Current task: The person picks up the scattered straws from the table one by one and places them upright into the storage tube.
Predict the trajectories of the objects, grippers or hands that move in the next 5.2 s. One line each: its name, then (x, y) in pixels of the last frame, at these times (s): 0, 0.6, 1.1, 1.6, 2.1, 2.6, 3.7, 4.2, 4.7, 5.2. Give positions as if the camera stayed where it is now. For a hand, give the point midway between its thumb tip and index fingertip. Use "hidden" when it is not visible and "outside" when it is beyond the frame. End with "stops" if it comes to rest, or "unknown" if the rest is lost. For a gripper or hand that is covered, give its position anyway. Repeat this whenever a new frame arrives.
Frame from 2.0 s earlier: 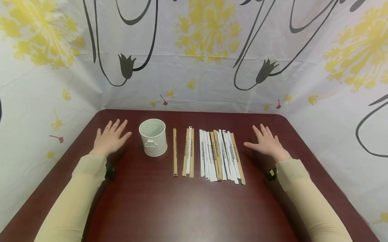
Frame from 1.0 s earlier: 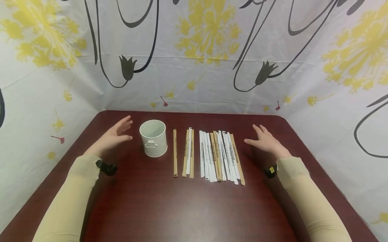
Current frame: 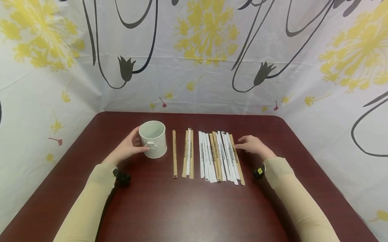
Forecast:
brown paper-wrapped straw: (236, 159) (237, 159) (237, 159) (240, 159) (239, 153) (239, 145) (216, 128) (196, 112) (173, 95) (148, 120)
right hand: (240, 144) (239, 150) (239, 151) (240, 150) (241, 145) (240, 138) (220, 118) (202, 106) (181, 91) (156, 116)

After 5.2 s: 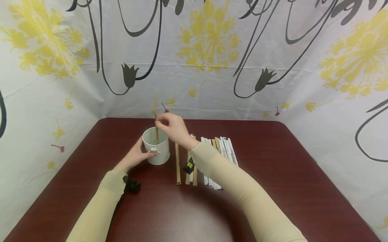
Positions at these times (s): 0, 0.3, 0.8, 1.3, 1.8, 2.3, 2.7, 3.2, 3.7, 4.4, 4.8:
brown paper-wrapped straw: (156, 126) (152, 133) (151, 130) stops
white paper-wrapped straw: (234, 157) (234, 157) (234, 157) (234, 157) (234, 157) (238, 162) (238, 162) (240, 161) (241, 162) (243, 149) (237, 146)
right hand: (160, 122) (156, 132) (157, 134) (201, 126) (233, 138) (238, 152) (239, 153) (240, 154) (241, 155) (243, 145) (238, 139)

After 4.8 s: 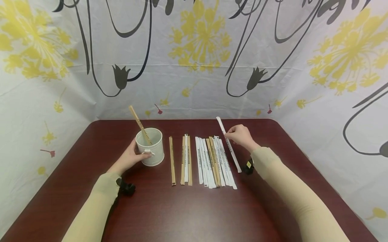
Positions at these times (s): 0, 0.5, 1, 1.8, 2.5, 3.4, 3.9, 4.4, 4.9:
white paper-wrapped straw: (229, 145) (220, 134) (199, 115) (155, 105) (143, 127) (142, 131) stops
right hand: (231, 137) (223, 127) (203, 111) (161, 100) (148, 128) (170, 124) (213, 129) (228, 149) (229, 153)

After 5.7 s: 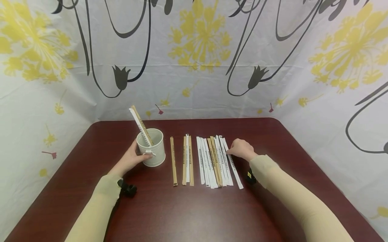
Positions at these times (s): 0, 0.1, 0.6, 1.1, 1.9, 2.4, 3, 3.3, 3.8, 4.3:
white paper-wrapped straw: (232, 163) (232, 163) (236, 163) (236, 159) (214, 137) (187, 121) (162, 102) (152, 117) (148, 127) (144, 129)
right hand: (234, 154) (234, 153) (235, 153) (236, 149) (217, 129) (191, 113) (166, 99) (156, 114) (153, 130) (156, 130)

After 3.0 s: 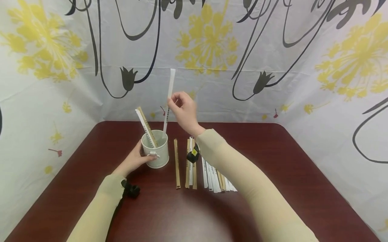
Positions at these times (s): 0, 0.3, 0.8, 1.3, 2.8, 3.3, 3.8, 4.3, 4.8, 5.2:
white paper-wrapped straw: (169, 104) (158, 119) (154, 128) (149, 130) stops
white paper-wrapped straw: hidden hidden hidden hidden (231, 165) (235, 165) (236, 164) (237, 159) (235, 143) (229, 138)
right hand: (173, 101) (162, 116) (158, 131) (161, 132) (233, 156) (237, 155) (237, 154) (237, 149) (235, 134) (229, 130)

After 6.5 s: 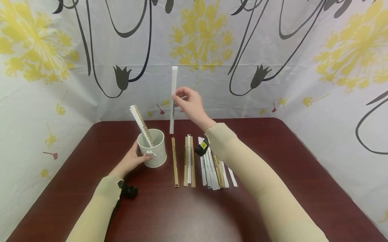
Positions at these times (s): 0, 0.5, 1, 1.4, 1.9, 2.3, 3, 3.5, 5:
white paper-wrapped straw: (173, 100) (157, 103) (152, 124) (152, 126) (148, 128) stops
white paper-wrapped straw: (230, 171) (230, 171) (230, 171) (230, 171) (230, 171) (230, 171) (229, 162) (228, 161) (231, 146)
right hand: (176, 96) (159, 101) (156, 124) (156, 127) (171, 127) (209, 127) (228, 152) (228, 152) (230, 136)

